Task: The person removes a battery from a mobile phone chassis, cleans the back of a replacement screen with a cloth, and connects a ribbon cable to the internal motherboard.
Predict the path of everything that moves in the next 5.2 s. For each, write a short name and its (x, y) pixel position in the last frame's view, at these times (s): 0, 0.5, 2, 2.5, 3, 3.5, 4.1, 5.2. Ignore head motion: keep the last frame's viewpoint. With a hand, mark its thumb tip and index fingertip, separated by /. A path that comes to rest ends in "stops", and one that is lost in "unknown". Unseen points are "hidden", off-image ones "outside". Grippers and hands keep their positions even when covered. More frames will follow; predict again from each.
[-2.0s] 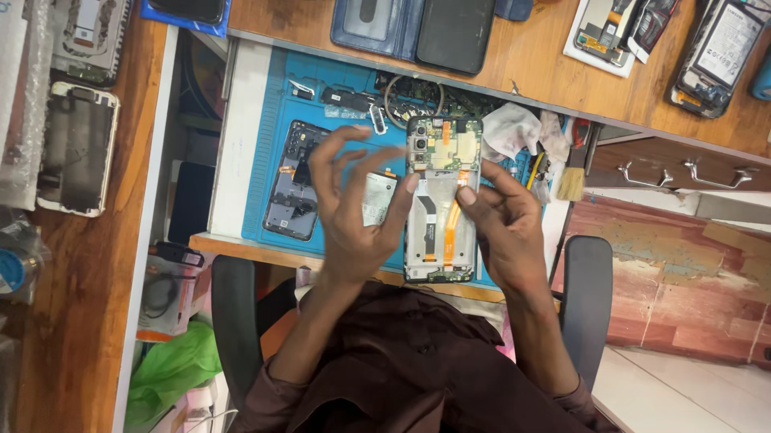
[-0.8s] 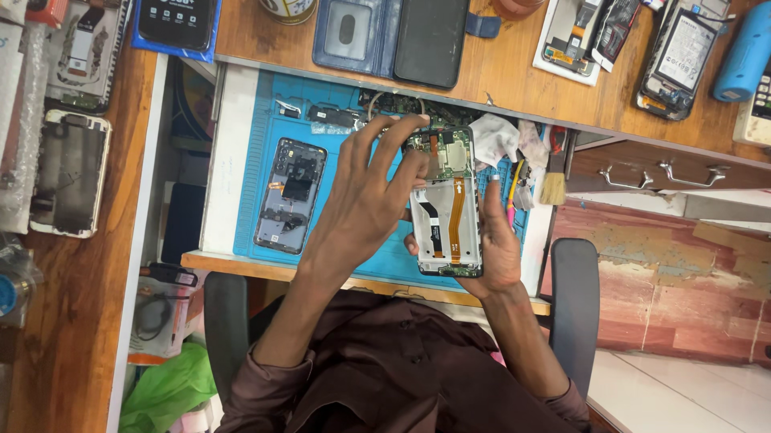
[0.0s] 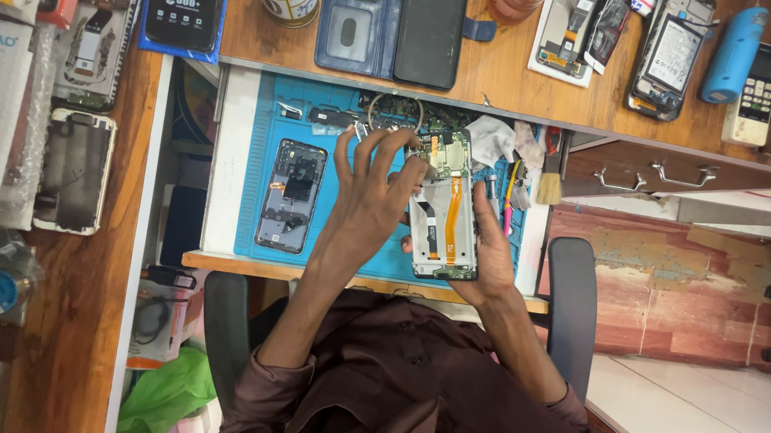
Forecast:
phone chassis with motherboard: (442, 204) (442, 204) (436, 220) (436, 221) (441, 216) (434, 217) (433, 215) (439, 212)
phone battery: hidden hidden (373, 198) (355, 185) (367, 194) (356, 196) (349, 202) hidden
left hand: (412, 184)/(420, 169) (413, 199)/(421, 166) (419, 193)/(377, 189) (381, 165)/(348, 175) (389, 196)/(389, 171) (357, 177)/(359, 165) (388, 193)/(355, 175) unknown
right hand: (487, 184)/(429, 178) (492, 189)/(434, 184) (467, 203)/(417, 208) (470, 199)/(420, 188) (462, 198)/(420, 202) (442, 208)/(412, 204) (437, 213)/(415, 201) (447, 207)/(423, 197)

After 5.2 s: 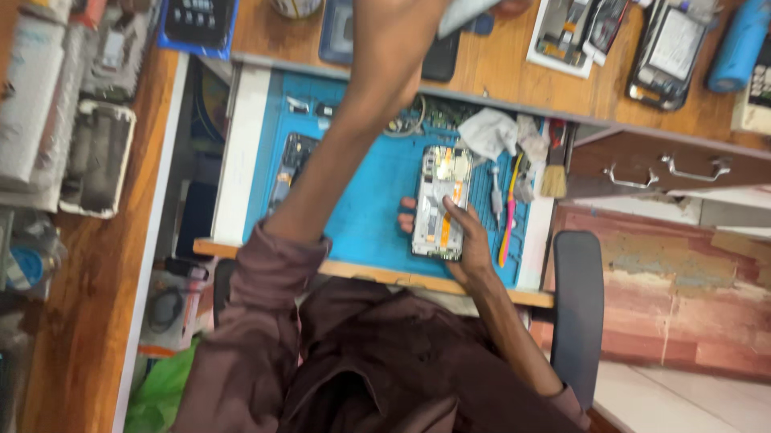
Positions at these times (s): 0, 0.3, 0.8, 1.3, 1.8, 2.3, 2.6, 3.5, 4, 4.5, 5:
phone chassis with motherboard: (441, 202) (443, 194) (443, 184) (427, 185) (460, 170) (436, 184) (411, 192) (335, 193) (389, 214) (407, 204) (397, 205)
phone screen with ribbon cable: hidden hidden hidden hidden hidden hidden hidden (477, 156) (442, 162) (428, 172) (413, 181)
right hand: (448, 196)/(425, 188) (467, 185)/(427, 176) (489, 173)/(429, 163) (469, 173)/(417, 172) (499, 156)/(448, 143) (460, 188)/(427, 169) (450, 196)/(428, 169) (525, 159)/(472, 135) (463, 204)/(455, 143) (429, 191)/(425, 163) (412, 209)/(420, 178)

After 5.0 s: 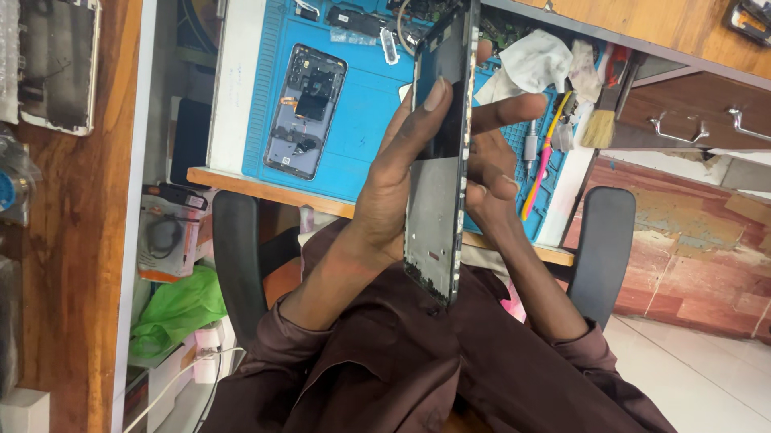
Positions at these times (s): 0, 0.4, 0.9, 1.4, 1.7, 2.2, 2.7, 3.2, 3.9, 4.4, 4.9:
phone chassis with motherboard: (438, 154) (441, 149) (415, 119) (413, 136) (416, 145) (370, 154) (413, 166) (417, 164) (430, 185) (473, 218) (469, 199)
left hand: (421, 91)/(471, 61) (429, 94)/(462, 74) (417, 94)/(380, 14) (418, 109)/(391, 21) (377, 98)/(403, 39) (309, 103)/(359, 55) (365, 110)/(413, 64) (364, 120)/(401, 64) (428, 260)/(369, 81) (343, 219)/(433, 105) (431, 141)/(487, 90)
right hand: (440, 155)/(452, 118) (456, 146)/(470, 121) (523, 167)/(486, 164) (497, 176)/(464, 185) (480, 183)/(459, 196) (493, 164)/(492, 165) (561, 142)/(580, 129) (564, 145)/(566, 130) (586, 146)/(578, 140) (540, 108)/(537, 110) (512, 123)/(530, 117)

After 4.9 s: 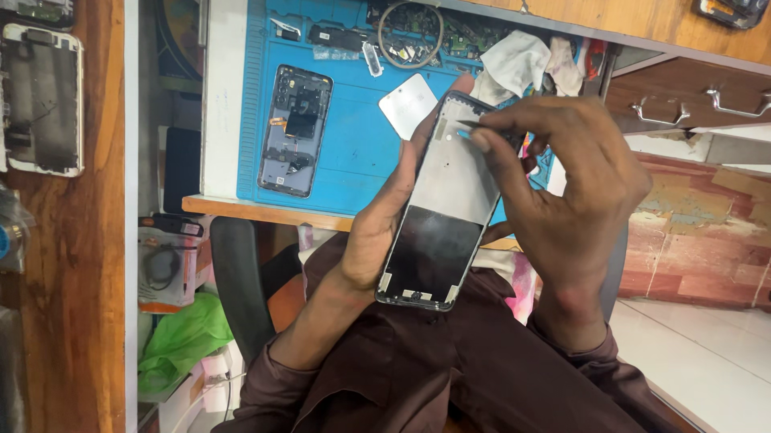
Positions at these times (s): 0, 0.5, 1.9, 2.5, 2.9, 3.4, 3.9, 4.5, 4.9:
phone chassis with motherboard: (448, 202) (445, 205) (598, 156) (659, 160) (650, 165) (633, 165) (614, 164) (612, 165) (621, 165)
small dark scraper blade: (472, 124) (459, 109) (641, 114) (705, 128) (688, 124) (670, 123) (618, 147) (603, 155) (596, 170)
left hand: (403, 149)/(455, 93) (415, 149)/(455, 101) (593, 93)/(637, 122) (666, 102)/(695, 152) (659, 106)/(686, 149) (641, 109)/(673, 146) (621, 112)/(644, 146) (616, 112)/(641, 140) (616, 114)/(663, 142)
right hand: (481, 124)/(497, 116) (471, 126)/(474, 117) (633, 130)/(652, 114) (709, 137)/(724, 128) (692, 131)/(711, 121) (673, 134)/(690, 122) (625, 154)/(635, 140) (612, 163)/(622, 154) (610, 179)/(622, 165)

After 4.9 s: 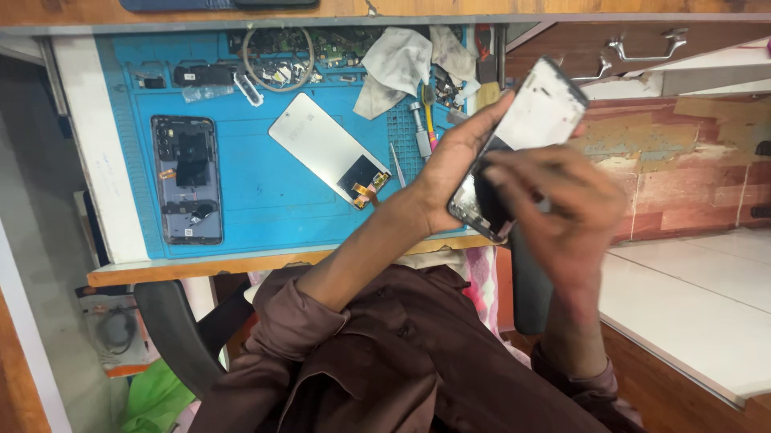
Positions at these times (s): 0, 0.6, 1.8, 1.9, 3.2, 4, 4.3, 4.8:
phone chassis with motherboard: (518, 149) (530, 188) (585, 142) (539, 138) (318, 163) (196, 186) (196, 206) (164, 182)
blue-grey phone back cover: (188, 180) (188, 180) (188, 180) (188, 180) (188, 180) (186, 179) (176, 183) (224, 185)
left hand: (501, 97)/(552, 118) (471, 112)/(564, 122) (584, 132)/(562, 26) (525, 124)/(518, 27) (363, 131)/(350, 66) (231, 232)/(151, 205) (219, 236)/(135, 207) (250, 247)/(188, 198)
right hand: (502, 169)/(508, 154) (677, 120)/(686, 112) (611, 96)/(601, 103) (627, 154)/(600, 151) (474, 252)/(498, 225) (369, 192)/(378, 174) (343, 217)/(359, 225) (318, 198)/(320, 178)

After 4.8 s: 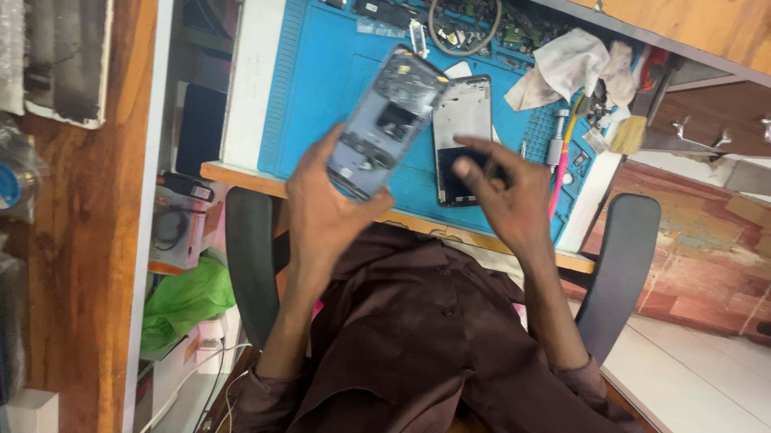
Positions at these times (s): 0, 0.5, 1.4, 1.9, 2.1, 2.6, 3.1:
phone chassis with motherboard: (464, 140) (464, 140) (464, 140) (464, 140) (464, 140) (464, 140) (503, 131)
blue-grey phone back cover: (385, 124) (542, 156) (559, 251) (550, 234) (538, 219) (314, 103) (341, 110)
left hand: (385, 192)/(344, 124) (507, 278)/(486, 168) (602, 414)/(602, 346) (591, 368)/(586, 297) (554, 336)/(561, 280) (326, 153)/(313, 104) (323, 134)/(302, 75)
right hand: (459, 169)/(462, 150) (611, 64)/(561, 90) (546, 114)/(517, 109) (542, 113)/(535, 119) (555, 100)/(537, 112) (543, 130)/(542, 134) (522, 155)/(521, 159)

